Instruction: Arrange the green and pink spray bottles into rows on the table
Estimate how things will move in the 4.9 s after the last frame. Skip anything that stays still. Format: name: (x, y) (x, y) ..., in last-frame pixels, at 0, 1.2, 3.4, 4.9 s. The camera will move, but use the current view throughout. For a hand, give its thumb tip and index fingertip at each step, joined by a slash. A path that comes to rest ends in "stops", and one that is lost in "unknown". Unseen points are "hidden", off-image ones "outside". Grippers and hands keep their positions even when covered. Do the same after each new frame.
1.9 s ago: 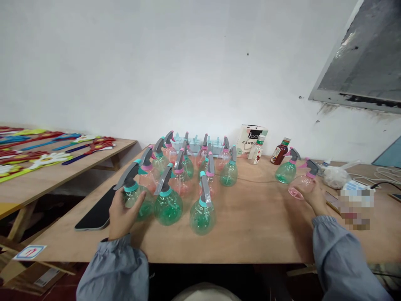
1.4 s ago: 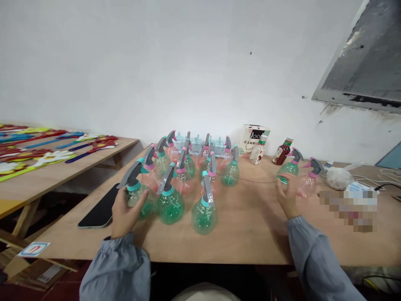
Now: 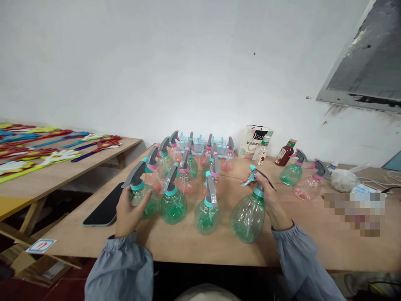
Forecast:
green spray bottle: (250, 212) (274, 210) (319, 195) (319, 195)
pink spray bottle: (228, 158) (228, 158) (228, 158) (260, 211)
right hand: (254, 170)/(249, 178) (273, 182)/(275, 178) unknown

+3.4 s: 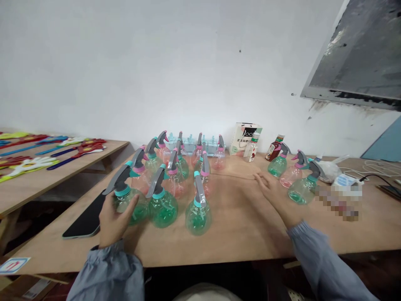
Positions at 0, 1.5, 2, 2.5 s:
pink spray bottle: (219, 157) (247, 207) (245, 205) (243, 203)

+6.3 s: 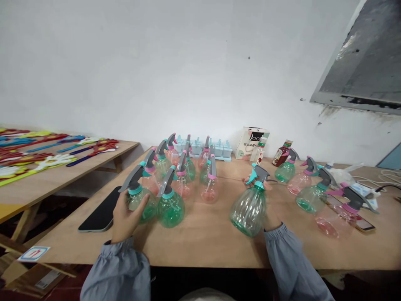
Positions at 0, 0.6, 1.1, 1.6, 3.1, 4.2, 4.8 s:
green spray bottle: (250, 207) (258, 185) (267, 169) stops
pink spray bottle: (210, 186) (210, 186) (210, 186) (210, 186) (240, 207) hidden (257, 191)
right hand: (261, 179)/(250, 174) (268, 173)/(268, 171) (273, 156)/(274, 157) (277, 157)/(287, 155) (247, 177)/(238, 176) unknown

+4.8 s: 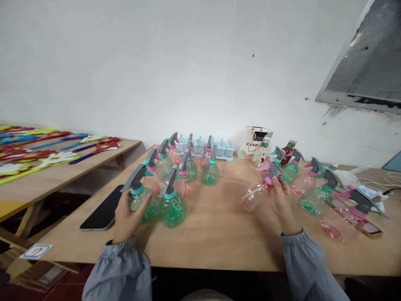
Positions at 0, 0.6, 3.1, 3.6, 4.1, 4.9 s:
pink spray bottle: (260, 192) (289, 182) (285, 178) stops
green spray bottle: (211, 171) (211, 171) hidden (239, 202) (267, 191) (300, 197)
right hand: (273, 176)/(271, 175) (295, 166)/(298, 167) unknown

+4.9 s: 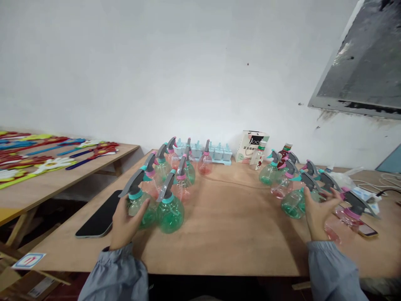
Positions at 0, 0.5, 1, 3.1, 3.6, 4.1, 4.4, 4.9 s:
pink spray bottle: (205, 162) (205, 162) (208, 173) (234, 202) (290, 221) (319, 224) stops
right hand: (302, 187)/(326, 188) (210, 157)/(217, 156) (205, 166)/(210, 157) (239, 176)/(237, 177) (301, 201)/(308, 198) (314, 202)/(353, 211) unknown

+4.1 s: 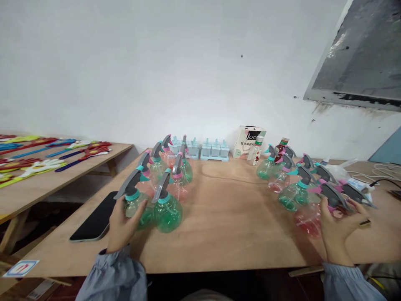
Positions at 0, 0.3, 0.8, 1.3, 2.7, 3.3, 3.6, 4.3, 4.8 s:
green spray bottle: (167, 209) (167, 209) (167, 209) (204, 219) (236, 194) (236, 191) (237, 187) (243, 175) (246, 162)

